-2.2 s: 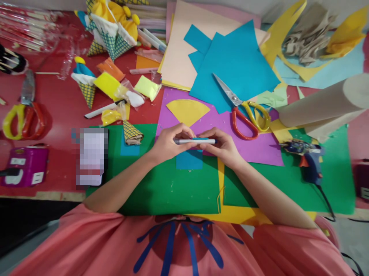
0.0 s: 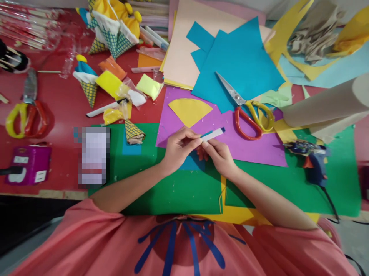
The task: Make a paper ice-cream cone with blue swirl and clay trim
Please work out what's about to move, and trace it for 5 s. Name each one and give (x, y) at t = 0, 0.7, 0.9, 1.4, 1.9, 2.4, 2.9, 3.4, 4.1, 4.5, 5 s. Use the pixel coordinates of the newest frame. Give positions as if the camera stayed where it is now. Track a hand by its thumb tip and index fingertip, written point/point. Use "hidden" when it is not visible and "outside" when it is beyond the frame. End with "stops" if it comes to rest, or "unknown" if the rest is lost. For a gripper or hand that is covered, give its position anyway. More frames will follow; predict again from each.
white marker pen: (208, 137) (207, 137) (208, 135) (228, 108) (216, 102) stops
small curled blue paper swirl: (205, 135) (204, 133) (202, 133) (195, 130) (201, 142) (203, 140) (204, 139) (203, 140) (204, 136) (206, 135) (202, 139)
yellow crosshatched paper cone stuffed with tissue: (134, 133) (134, 133) (134, 133) (134, 133) (134, 133) (134, 133) (166, 127) (190, 104) stops
left hand: (203, 140)/(199, 142) (201, 137)/(201, 136) (200, 135)/(197, 132) (194, 128)/(190, 128) (201, 140)/(200, 139) (146, 138)/(144, 113) (167, 132)/(174, 128) (189, 114)/(199, 110) (203, 142)/(203, 136) (199, 142)/(201, 140) (196, 134)/(192, 136)
right hand: (202, 141)/(200, 152) (208, 137)/(204, 132) (210, 134)/(207, 127) (243, 115)/(234, 116) (207, 137)/(203, 135) (209, 134)/(206, 135) (210, 133)/(207, 134) (208, 133)/(205, 134) (207, 138)/(207, 132) (208, 135)/(208, 131) (207, 138)/(204, 136)

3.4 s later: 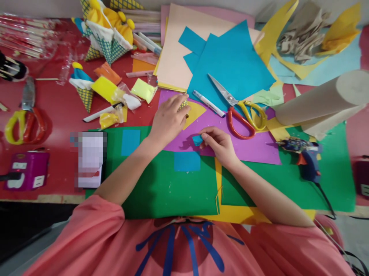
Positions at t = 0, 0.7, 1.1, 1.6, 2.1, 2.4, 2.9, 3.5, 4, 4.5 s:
left hand: (184, 115)/(193, 111) (197, 143)/(196, 136) (193, 143)/(195, 141) (190, 134)/(186, 137) (190, 134)/(189, 137) (192, 143)/(196, 135) (194, 143)/(197, 135) (191, 139)/(191, 141) (190, 137)/(190, 139) (195, 147)/(194, 144)
right hand: (202, 134)/(199, 134) (200, 138)/(200, 133) (201, 135)/(201, 132) (200, 139)/(198, 137) (198, 143)/(196, 141) (201, 136)/(201, 133) (200, 138)/(199, 136) (201, 139)/(199, 139) (199, 143)/(196, 143) (200, 137)/(201, 136)

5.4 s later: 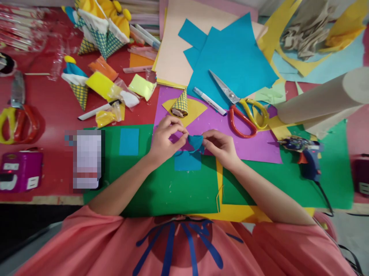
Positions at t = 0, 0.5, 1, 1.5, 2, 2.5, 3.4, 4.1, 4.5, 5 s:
left hand: (187, 133)/(187, 135) (187, 134)/(190, 131) (189, 136)/(187, 136) (195, 143)/(191, 138) (197, 144)/(192, 140) (196, 146)/(192, 141) (193, 144)/(194, 143) (197, 150)/(196, 147) (193, 145)/(195, 139) (194, 145)/(201, 134)
right hand: (201, 141)/(200, 141) (200, 139)/(199, 140) (200, 139)/(201, 139) (199, 140)/(198, 139) (198, 142)/(197, 138) (201, 142)/(197, 142) (196, 148)/(198, 144) (195, 154)/(200, 153) (198, 150)/(201, 152) (198, 147)/(198, 144)

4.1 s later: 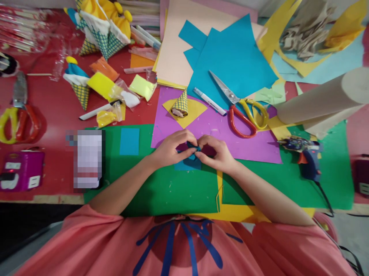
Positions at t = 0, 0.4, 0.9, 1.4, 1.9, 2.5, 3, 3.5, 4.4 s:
small curled blue paper swirl: (194, 148) (195, 145) (195, 141) (192, 142) (189, 147) (182, 148) (168, 119) (162, 119) (162, 119)
yellow crosshatched paper cone stuffed with tissue: (180, 105) (180, 105) (180, 105) (180, 105) (180, 105) (180, 106) (211, 120) (193, 141) (185, 139)
left hand: (197, 150)/(196, 147) (193, 145)/(195, 138) (194, 145)/(201, 133) (196, 148)/(202, 131) (197, 153)/(202, 134) (174, 129)/(178, 117) (176, 126)/(184, 118) (198, 151)/(200, 129) (190, 145)/(190, 134)
right hand: (195, 153)/(200, 153) (198, 150)/(201, 151) (198, 147)/(198, 143) (198, 144)/(197, 141) (195, 150)/(192, 148) (174, 112)/(176, 102) (214, 115)/(209, 118) (191, 142)/(196, 134) (194, 153)/(184, 145)

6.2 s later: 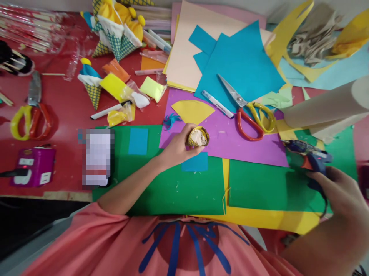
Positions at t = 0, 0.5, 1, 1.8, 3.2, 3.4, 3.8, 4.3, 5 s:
yellow crosshatched paper cone stuffed with tissue: (197, 137) (195, 135) (190, 130) (195, 135) (195, 135) (196, 135) (195, 134) (193, 133) (191, 132)
blue hot glue gun: (313, 156) (295, 143) (244, 136) (304, 117) (237, 139) stops
yellow paper strip scrap: (286, 130) (257, 125) (218, 120) (217, 124) stops
left hand: (203, 147)/(199, 133) (203, 145)/(196, 132) (200, 140)/(198, 128) (204, 139)/(206, 134) (199, 144)/(197, 128) (199, 143)/(197, 126) (197, 142)/(195, 125) (193, 141)/(192, 125) (193, 141)/(189, 124)
right hand: (303, 175)/(306, 171) (281, 157)/(276, 159) (237, 145)/(232, 148) (297, 131)/(282, 133) (225, 147)/(226, 152) (225, 147)/(226, 151) (224, 147)/(226, 151) (224, 146)/(227, 151) (224, 147)/(224, 148)

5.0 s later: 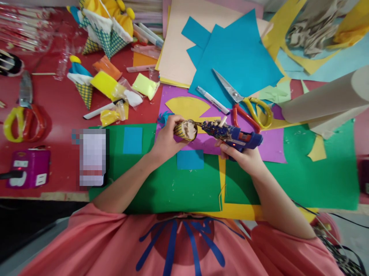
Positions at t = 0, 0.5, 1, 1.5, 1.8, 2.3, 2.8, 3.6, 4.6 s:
yellow crosshatched paper cone stuffed with tissue: (186, 130) (185, 130) (187, 131) (186, 130) (185, 128) (184, 128) (179, 131) stops
blue hot glue gun: (231, 136) (232, 136) (231, 137) (232, 136) (231, 137) (230, 137) (225, 142) (223, 145) (222, 144)
left hand: (189, 138)/(183, 122) (187, 137)/(186, 120) (187, 137)/(189, 123) (188, 137)/(186, 121) (188, 136)/(186, 120) (194, 140)/(185, 122) (180, 132)/(182, 126) (181, 130)/(182, 124) (184, 130)/(182, 124)
right hand: (219, 144)/(220, 145) (218, 144)/(222, 148) (217, 145)/(222, 149) (218, 146)/(221, 148) (217, 146)/(222, 149) (216, 147)/(219, 150) (212, 152)/(215, 150) (210, 153)/(219, 154) (211, 152)/(220, 154)

